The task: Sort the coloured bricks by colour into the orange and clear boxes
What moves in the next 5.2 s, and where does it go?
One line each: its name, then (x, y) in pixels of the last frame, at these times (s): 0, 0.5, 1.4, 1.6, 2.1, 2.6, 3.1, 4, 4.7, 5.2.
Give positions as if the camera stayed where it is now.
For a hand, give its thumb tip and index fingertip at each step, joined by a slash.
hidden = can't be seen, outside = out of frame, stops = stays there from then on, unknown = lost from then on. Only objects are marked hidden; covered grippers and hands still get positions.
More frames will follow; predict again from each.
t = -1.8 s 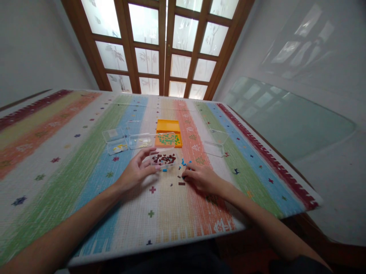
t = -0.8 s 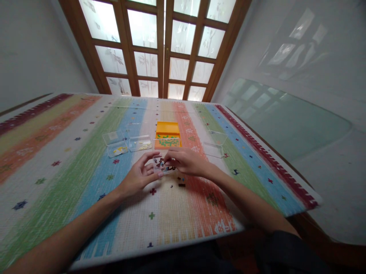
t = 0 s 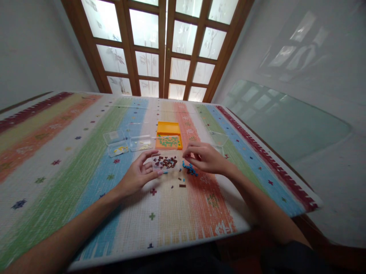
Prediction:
right hand: (186, 157)/(184, 161) (189, 176)/(189, 171) (188, 174)/(187, 172) (186, 174)/(187, 172) (187, 173)/(186, 172) (185, 170)/(184, 170) (178, 160)/(176, 160) (169, 161)/(165, 162) (182, 184)/(181, 182) (185, 189)/(184, 188)

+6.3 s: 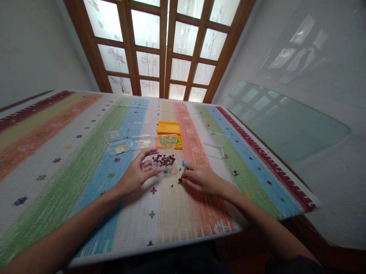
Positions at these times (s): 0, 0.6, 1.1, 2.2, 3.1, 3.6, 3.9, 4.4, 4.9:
right hand: (182, 180)/(182, 181) (180, 176)/(180, 176) (179, 180)/(179, 175) (174, 188)/(173, 188) (185, 173)/(180, 172) (184, 172)/(180, 172) (180, 176)/(179, 177) (179, 185)/(176, 181) (180, 180)/(178, 182)

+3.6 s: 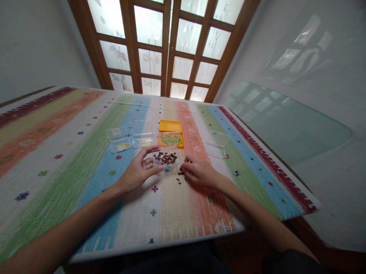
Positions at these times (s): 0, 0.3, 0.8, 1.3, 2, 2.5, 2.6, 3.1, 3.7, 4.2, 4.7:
clear plastic box with brown bricks: (166, 156) (166, 156) (166, 156) (166, 155) (166, 155) (166, 156) (166, 156) (166, 156) (166, 157) (165, 163) (165, 163)
left hand: (165, 167)/(160, 149) (165, 167)/(160, 149) (165, 167)/(160, 149) (165, 167)/(160, 148) (165, 166)/(160, 148) (164, 167)/(161, 148) (164, 167)/(161, 149) (164, 167)/(161, 149) (166, 168)/(161, 151) (168, 175)/(165, 155) (168, 174)/(166, 155)
right hand: (185, 171)/(181, 171) (182, 175)/(181, 176) (181, 184)/(177, 180) (182, 179)/(179, 181) (180, 178)/(178, 177) (181, 177)/(179, 180) (181, 177)/(178, 180) (182, 175)/(179, 175) (191, 165)/(186, 166) (167, 169)/(160, 170) (164, 167)/(163, 168)

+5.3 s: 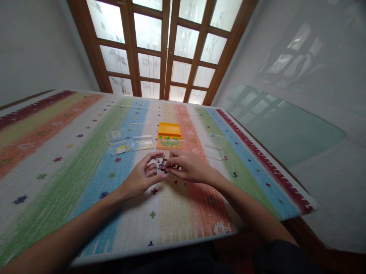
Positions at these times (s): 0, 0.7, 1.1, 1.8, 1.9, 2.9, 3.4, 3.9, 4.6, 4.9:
right hand: (167, 169)/(167, 172) (167, 167)/(164, 171) (180, 181)/(180, 183) (181, 182)/(179, 184) (180, 177)/(179, 179) (172, 169)/(169, 171) (171, 172)/(164, 174) (172, 170)/(169, 174) (173, 172)/(173, 174) (180, 166)/(178, 167)

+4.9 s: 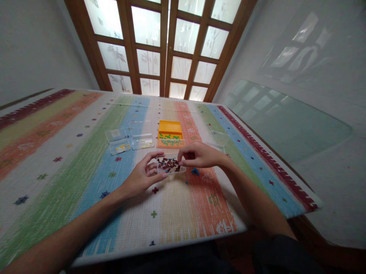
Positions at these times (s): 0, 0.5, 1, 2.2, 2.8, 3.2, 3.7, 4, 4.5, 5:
clear plastic box with brown bricks: (170, 161) (167, 158) (169, 160) (168, 166) (169, 162) (169, 162) (163, 152) (168, 143) (193, 139) (192, 142)
left hand: (168, 175)/(165, 155) (167, 171)/(163, 153) (168, 172)/(163, 154) (169, 175)/(165, 157) (168, 174)/(164, 156) (168, 173)/(164, 156) (161, 161)/(156, 147) (159, 158)/(150, 141) (158, 162)/(155, 149) (161, 171)/(163, 157)
right hand: (181, 164)/(180, 166) (198, 174)/(193, 176) (199, 175)/(195, 176) (169, 170)/(171, 175) (173, 170)/(173, 172) (173, 164)/(174, 167) (171, 161)/(171, 163) (177, 151)/(176, 156) (198, 146)/(197, 150) (196, 149)/(194, 152)

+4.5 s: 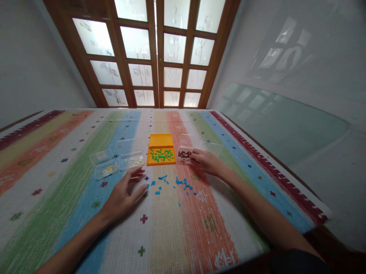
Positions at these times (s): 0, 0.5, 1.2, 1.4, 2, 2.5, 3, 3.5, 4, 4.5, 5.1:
empty clear plastic box: (213, 151) (213, 151) (220, 158) (213, 158) (152, 177) (137, 167) (140, 165) (145, 167) (148, 169) (145, 170) (154, 179)
left hand: (147, 184)/(143, 170) (151, 194)/(153, 177) (151, 194)/(153, 176) (151, 194)/(152, 173) (151, 192)/(144, 165) (143, 181)/(131, 159) (144, 180)/(132, 158) (147, 182)/(135, 159) (149, 185)/(138, 160) (147, 185)/(136, 161) (152, 191)/(142, 164)
right hand: (191, 160)/(190, 164) (189, 163)/(188, 165) (221, 166)/(219, 169) (215, 162)/(213, 165) (168, 186)/(161, 188) (190, 182)/(187, 183) (191, 192)/(188, 189) (189, 188)/(188, 185) (186, 187)/(185, 187) (186, 185)/(184, 190) (186, 184)/(186, 188)

